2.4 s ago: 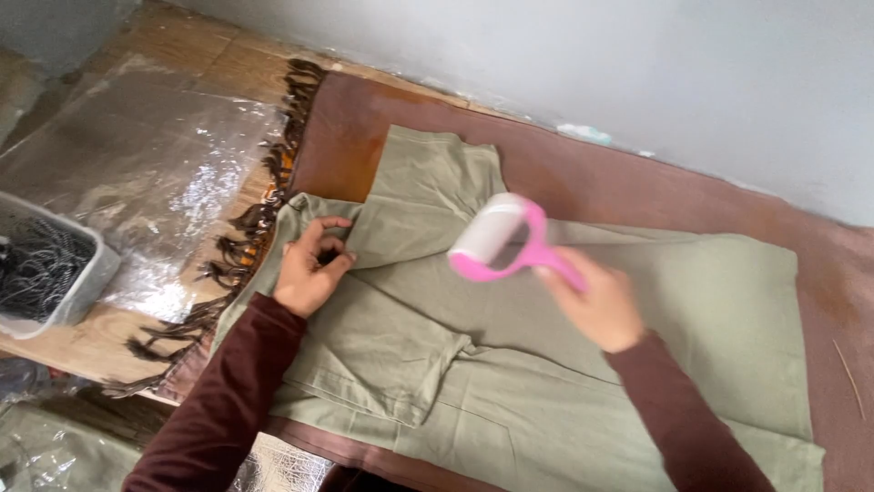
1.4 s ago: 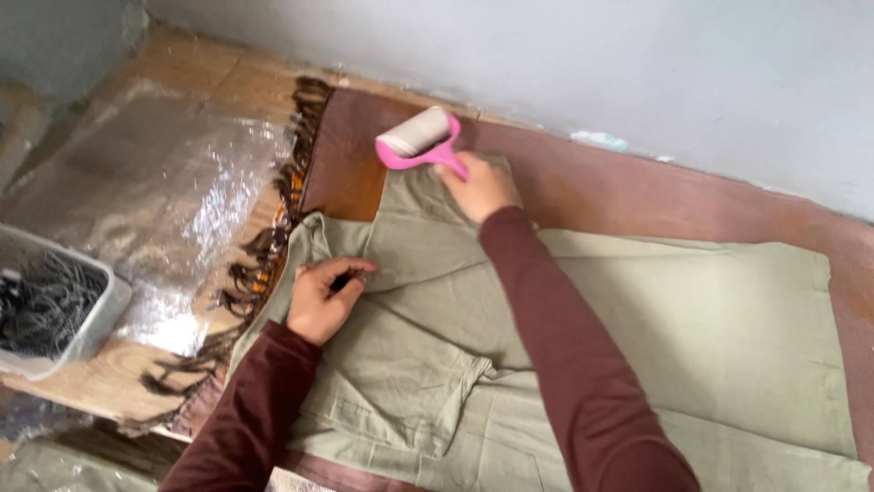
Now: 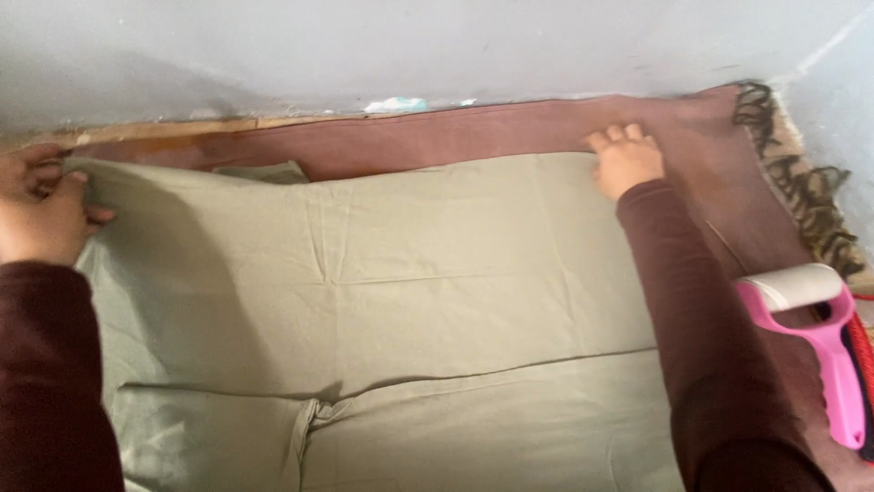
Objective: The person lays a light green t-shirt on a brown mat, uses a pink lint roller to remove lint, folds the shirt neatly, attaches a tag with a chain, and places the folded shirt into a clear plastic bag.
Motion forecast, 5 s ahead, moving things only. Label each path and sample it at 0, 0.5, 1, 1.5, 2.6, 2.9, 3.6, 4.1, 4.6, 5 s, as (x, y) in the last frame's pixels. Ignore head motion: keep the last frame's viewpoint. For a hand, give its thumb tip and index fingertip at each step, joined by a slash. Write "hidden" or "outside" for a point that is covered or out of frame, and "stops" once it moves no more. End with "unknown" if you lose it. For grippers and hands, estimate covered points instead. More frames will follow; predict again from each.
light green t-shirt: (396, 328) (416, 336) (399, 425) (423, 396) (394, 401) (421, 393) (405, 412) (420, 403) (434, 398) (430, 398)
left hand: (77, 173)/(59, 150) (72, 199)/(54, 197) (34, 446)/(28, 430) (61, 336)/(64, 306) (86, 309)/(79, 295) (179, 323)/(160, 315) (52, 357)/(47, 320) (63, 328)/(58, 319) (87, 328)/(82, 334) (14, 292)/(7, 304)
right hand: (599, 167)/(589, 141) (675, 154)/(682, 144) (742, 387)/(728, 384) (696, 348)/(697, 321) (668, 259)/(677, 244) (411, 291)/(413, 260) (418, 416)/(398, 391) (677, 280)/(663, 259) (682, 274)/(681, 262) (698, 261)/(700, 251)

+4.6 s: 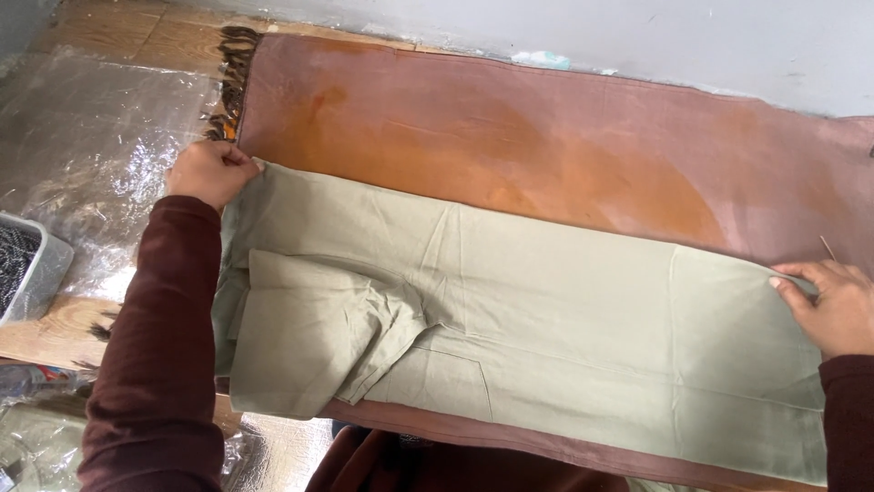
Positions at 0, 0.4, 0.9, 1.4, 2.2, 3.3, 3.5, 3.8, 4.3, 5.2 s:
light green t-shirt: (512, 317) (507, 316) (488, 317) (479, 301) (472, 302) (500, 309) (517, 293) (517, 302) stops
left hand: (257, 169)/(250, 174) (218, 121)/(213, 128) (249, 144)/(239, 140) (407, 220)/(418, 178) (484, 282)/(490, 214) (235, 254)/(269, 262) (233, 236)/(262, 239) (286, 220)/(277, 208) (258, 287)/(257, 262) (256, 264)/(253, 239)
right hand: (778, 280)/(780, 269) (797, 273)/(801, 266) (799, 269)/(799, 257) (731, 300)/(739, 262) (725, 294)/(746, 264) (348, 332)/(348, 335) (424, 176)/(444, 167) (419, 259)/(463, 201) (418, 280)/(418, 249) (427, 249)/(429, 224)

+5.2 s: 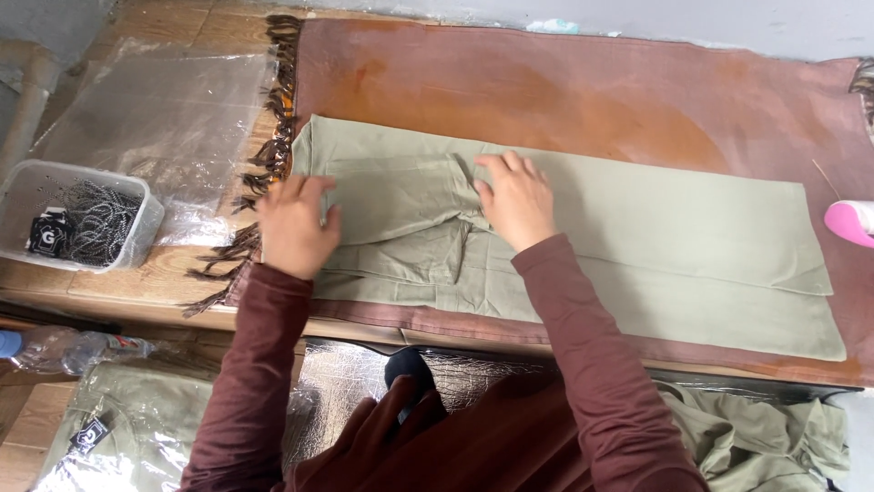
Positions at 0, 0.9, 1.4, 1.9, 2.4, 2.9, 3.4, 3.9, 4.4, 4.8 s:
light green t-shirt: (553, 242) (537, 235) (513, 238) (518, 236) (513, 239) (513, 239) (513, 239) (513, 239) (513, 239) (537, 241)
pink lint roller: (852, 223) (852, 223) (852, 223) (852, 223) (816, 179) (642, 191) outside outside outside outside
left hand: (332, 210)/(329, 188) (412, 236)/(408, 193) (492, 253)/(492, 204) (584, 322)/(591, 267) (531, 196)/(512, 139) (553, 179)/(549, 156) (689, 198)/(681, 156) (761, 246)/(750, 206) (798, 376)/(784, 315) (749, 388)/(742, 321)
right hand: (480, 185)/(480, 164) (532, 295)/(526, 299) (820, 300)/(838, 275) outside (794, 235)/(824, 207) (634, 224)/(633, 199) (865, 310)/outside outside outside (802, 263)/(827, 250)

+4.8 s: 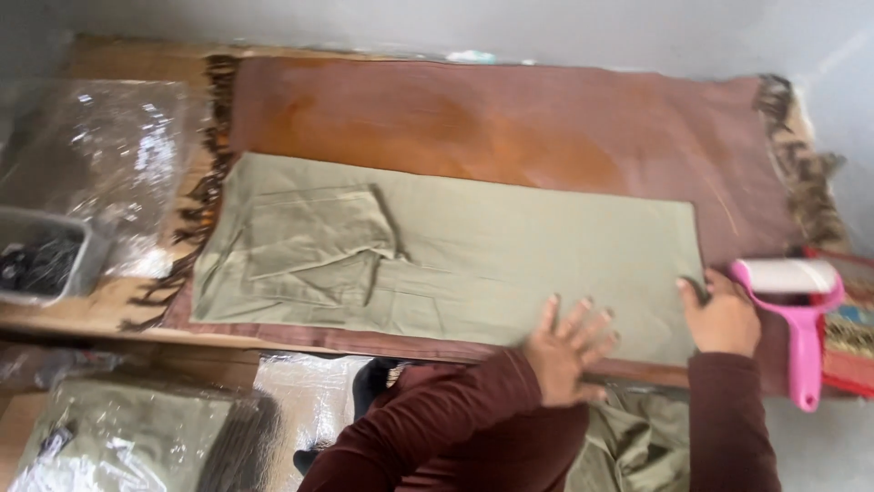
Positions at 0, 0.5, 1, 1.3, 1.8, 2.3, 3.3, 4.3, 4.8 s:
light green t-shirt: (457, 260) (445, 261) (390, 250) (389, 248) (387, 248) (387, 249) (379, 246) (381, 252) (394, 252)
left hand: (609, 398)/(617, 338) (600, 299)/(604, 271) (518, 199)/(548, 217) (524, 257)/(521, 223) (518, 263)/(512, 202) (514, 296)/(507, 231) (497, 184)/(492, 160) (583, 206)/(582, 208) (562, 194)/(562, 189)
right hand: (685, 284)/(709, 273) (682, 286)/(713, 282) (534, 248)/(546, 205) (541, 269)/(563, 229) (534, 297)/(548, 259) (545, 315)/(563, 274) (531, 318)/(548, 273) (579, 326)/(600, 320) (577, 335)/(594, 334)

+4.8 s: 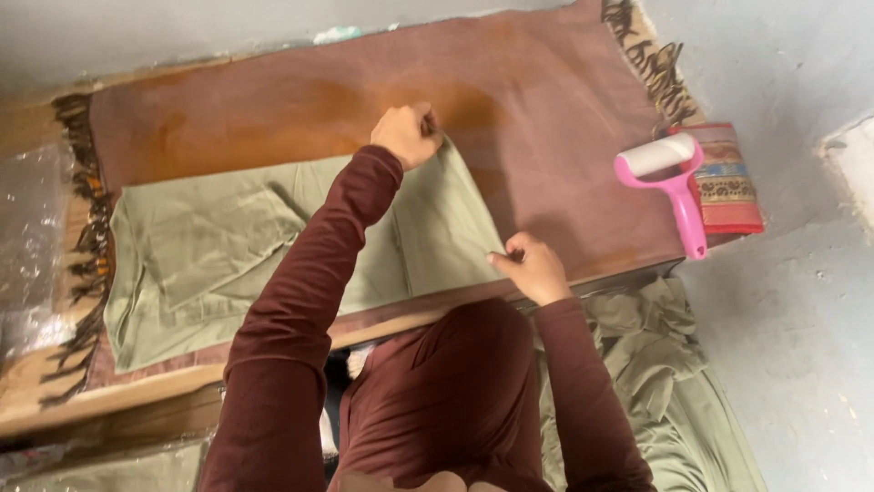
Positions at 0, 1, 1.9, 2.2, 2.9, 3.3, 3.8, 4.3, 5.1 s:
left hand: (434, 137)/(434, 132) (469, 197)/(478, 164) (489, 150)/(498, 151) (455, 160)/(474, 156) (473, 167)/(487, 115) (449, 238)/(447, 189) (478, 202)/(484, 172) (471, 160)/(485, 147) (413, 151)/(419, 149)
right hand: (491, 258)/(508, 254) (457, 251)/(474, 214) (486, 257)/(505, 248) (485, 256)/(506, 251) (491, 245)/(513, 235) (456, 240)/(472, 202) (439, 262)/(450, 215) (499, 253)/(513, 233) (489, 259)/(506, 247)

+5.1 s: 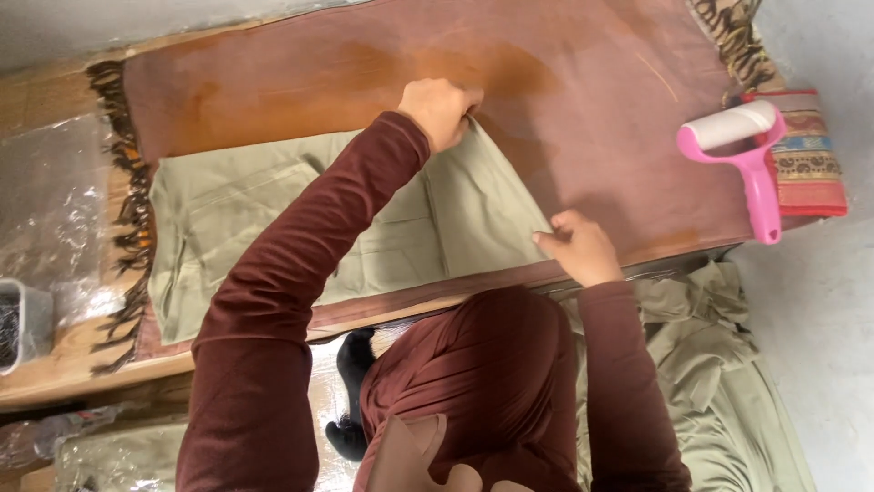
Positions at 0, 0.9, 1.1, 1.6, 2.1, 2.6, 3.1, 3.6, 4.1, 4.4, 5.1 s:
light green t-shirt: (341, 219) (266, 209) (260, 213) (248, 220) (243, 230) (242, 231) (246, 226) (238, 229) (267, 224) (251, 227) (252, 235)
left hand: (456, 118)/(462, 116) (231, 138)/(212, 103) (194, 174)/(179, 140) (172, 205)/(156, 174) (162, 212)/(144, 176) (164, 216)/(148, 178) (170, 209)/(146, 171) (161, 276)/(133, 237) (225, 182)/(208, 158) (200, 279)/(162, 236) (367, 278)/(347, 273)
right hand: (536, 236)/(553, 224) (225, 264)/(212, 251) (186, 281)/(174, 272) (155, 305)/(141, 292) (170, 318)/(137, 279) (254, 198)/(265, 150) (278, 222)/(285, 175) (284, 287)/(275, 236) (278, 226)/(276, 185) (375, 214)/(370, 160) (340, 140)/(349, 120)

